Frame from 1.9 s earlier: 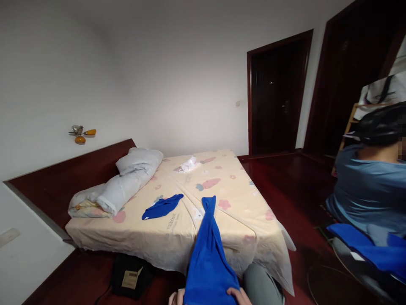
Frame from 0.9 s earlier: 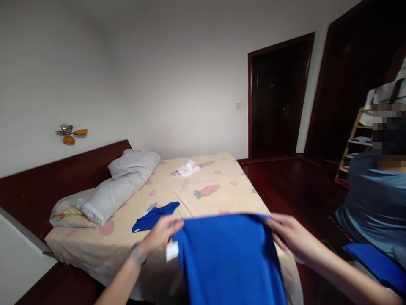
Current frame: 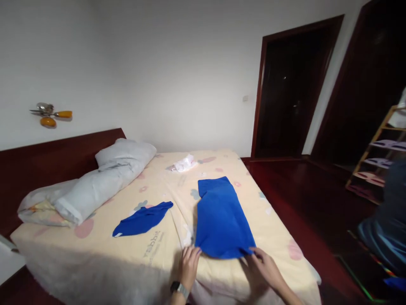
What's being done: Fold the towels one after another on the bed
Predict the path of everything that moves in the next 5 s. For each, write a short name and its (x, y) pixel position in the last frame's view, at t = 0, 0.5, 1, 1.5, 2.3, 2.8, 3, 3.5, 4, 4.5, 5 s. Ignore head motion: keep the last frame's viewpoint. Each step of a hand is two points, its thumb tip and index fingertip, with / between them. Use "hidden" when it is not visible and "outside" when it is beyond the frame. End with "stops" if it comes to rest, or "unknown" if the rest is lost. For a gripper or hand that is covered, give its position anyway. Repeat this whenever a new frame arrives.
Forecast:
left hand: (196, 248)/(201, 246) (200, 265)/(205, 260) (202, 248)/(202, 256) (201, 251)/(199, 258) (200, 250)/(197, 256) (197, 249)/(200, 251) (197, 249)/(200, 252) (204, 258)/(211, 255) (195, 260)/(204, 252) (198, 247)/(200, 246) (199, 240)/(196, 233)
right hand: (251, 249)/(247, 248) (258, 268)/(253, 264) (257, 256)/(257, 262) (256, 253)/(260, 263) (258, 256)/(263, 265) (257, 253)/(263, 258) (257, 253)/(262, 257) (253, 264)/(250, 260) (257, 262)/(253, 256) (257, 251)/(258, 252) (255, 241)/(256, 245)

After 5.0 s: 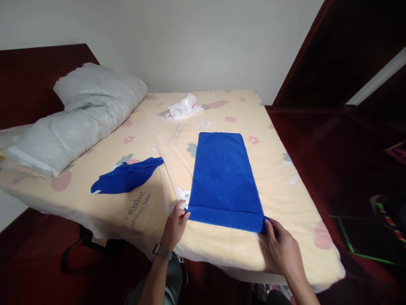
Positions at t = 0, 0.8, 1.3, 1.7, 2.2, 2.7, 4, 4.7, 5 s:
blue towel: (224, 181) (225, 189) (224, 188) (224, 187) (223, 182) (225, 177) (225, 192) stops
left hand: (188, 212)/(186, 202) (186, 214)/(187, 206) (184, 213)/(183, 203) (189, 228)/(197, 219) (189, 218)/(193, 212) (192, 208)/(192, 205) (191, 214)/(184, 219) stops
right hand: (266, 221)/(263, 221) (266, 229)/(267, 229) (269, 232)/(266, 226) (258, 242)/(252, 227) (264, 231)/(260, 222) (269, 218)/(265, 218) (266, 224)/(267, 228) (269, 229)/(270, 233) (273, 227)/(273, 234)

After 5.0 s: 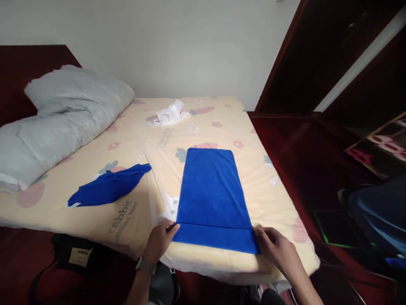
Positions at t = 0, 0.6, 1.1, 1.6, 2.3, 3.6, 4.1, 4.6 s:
blue towel: (213, 199) (213, 199) (214, 201) (212, 201) (213, 195) (212, 190) (211, 190) (214, 198)
left hand: (178, 224)/(175, 230) (177, 221)/(175, 226) (178, 225)/(176, 224) (178, 242)/(187, 230) (176, 224)/(178, 219) (180, 211)/(179, 221) (180, 209)/(175, 218) (174, 214)/(170, 225)
right hand: (258, 228)/(258, 234) (250, 228)/(251, 226) (251, 228)/(254, 237) (247, 252)/(243, 236) (250, 239)/(248, 230) (248, 214)/(248, 217) (249, 212)/(251, 215) (253, 225)/(254, 221)

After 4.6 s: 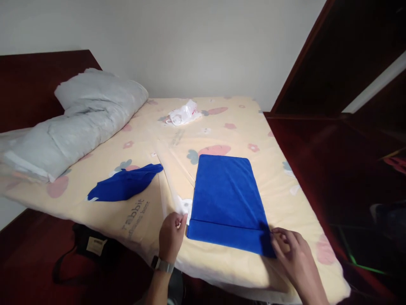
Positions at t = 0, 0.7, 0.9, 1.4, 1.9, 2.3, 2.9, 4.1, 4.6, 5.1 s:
blue towel: (228, 204) (228, 196) (229, 193) (228, 196) (230, 203) (230, 205) (230, 204) (230, 197) (230, 206) (231, 206)
left hand: (186, 217)/(182, 228) (191, 224)/(194, 217) (193, 214)/(193, 213) (192, 212)/(191, 222) (195, 214)/(191, 222) (194, 217)/(189, 221) (196, 218)/(193, 221) (196, 213)/(195, 208) (195, 216)/(192, 224) (198, 213)/(198, 220)
right hand: (271, 238)/(271, 233) (268, 234)/(267, 227) (267, 228)/(267, 225) (272, 228)/(268, 228) (272, 227)/(271, 231) (275, 230)/(274, 236) (268, 228)/(270, 227) (268, 232)/(268, 220) (274, 233)/(273, 234) (270, 222)/(269, 227)

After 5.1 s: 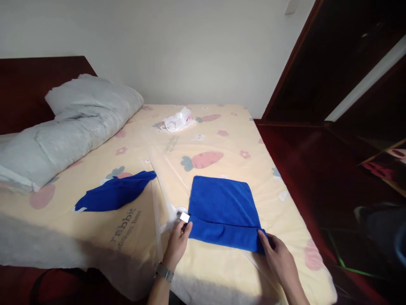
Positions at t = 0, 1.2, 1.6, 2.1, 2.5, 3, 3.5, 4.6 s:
blue towel: (223, 213) (225, 218) (225, 210) (226, 219) (227, 222) (228, 222) (226, 228) (226, 227)
left hand: (191, 222)/(191, 229) (185, 246)/(198, 232) (190, 221)/(187, 214) (189, 222)/(189, 223) (190, 222)/(190, 226) (192, 221)/(188, 222) (192, 236)/(192, 226) (189, 220)/(186, 215)
right hand: (260, 229)/(260, 235) (259, 256)/(254, 238) (264, 237)/(265, 228) (267, 238)/(266, 240) (268, 234)/(268, 236) (264, 234)/(268, 237) (262, 257)/(260, 243) (265, 238)/(266, 231)

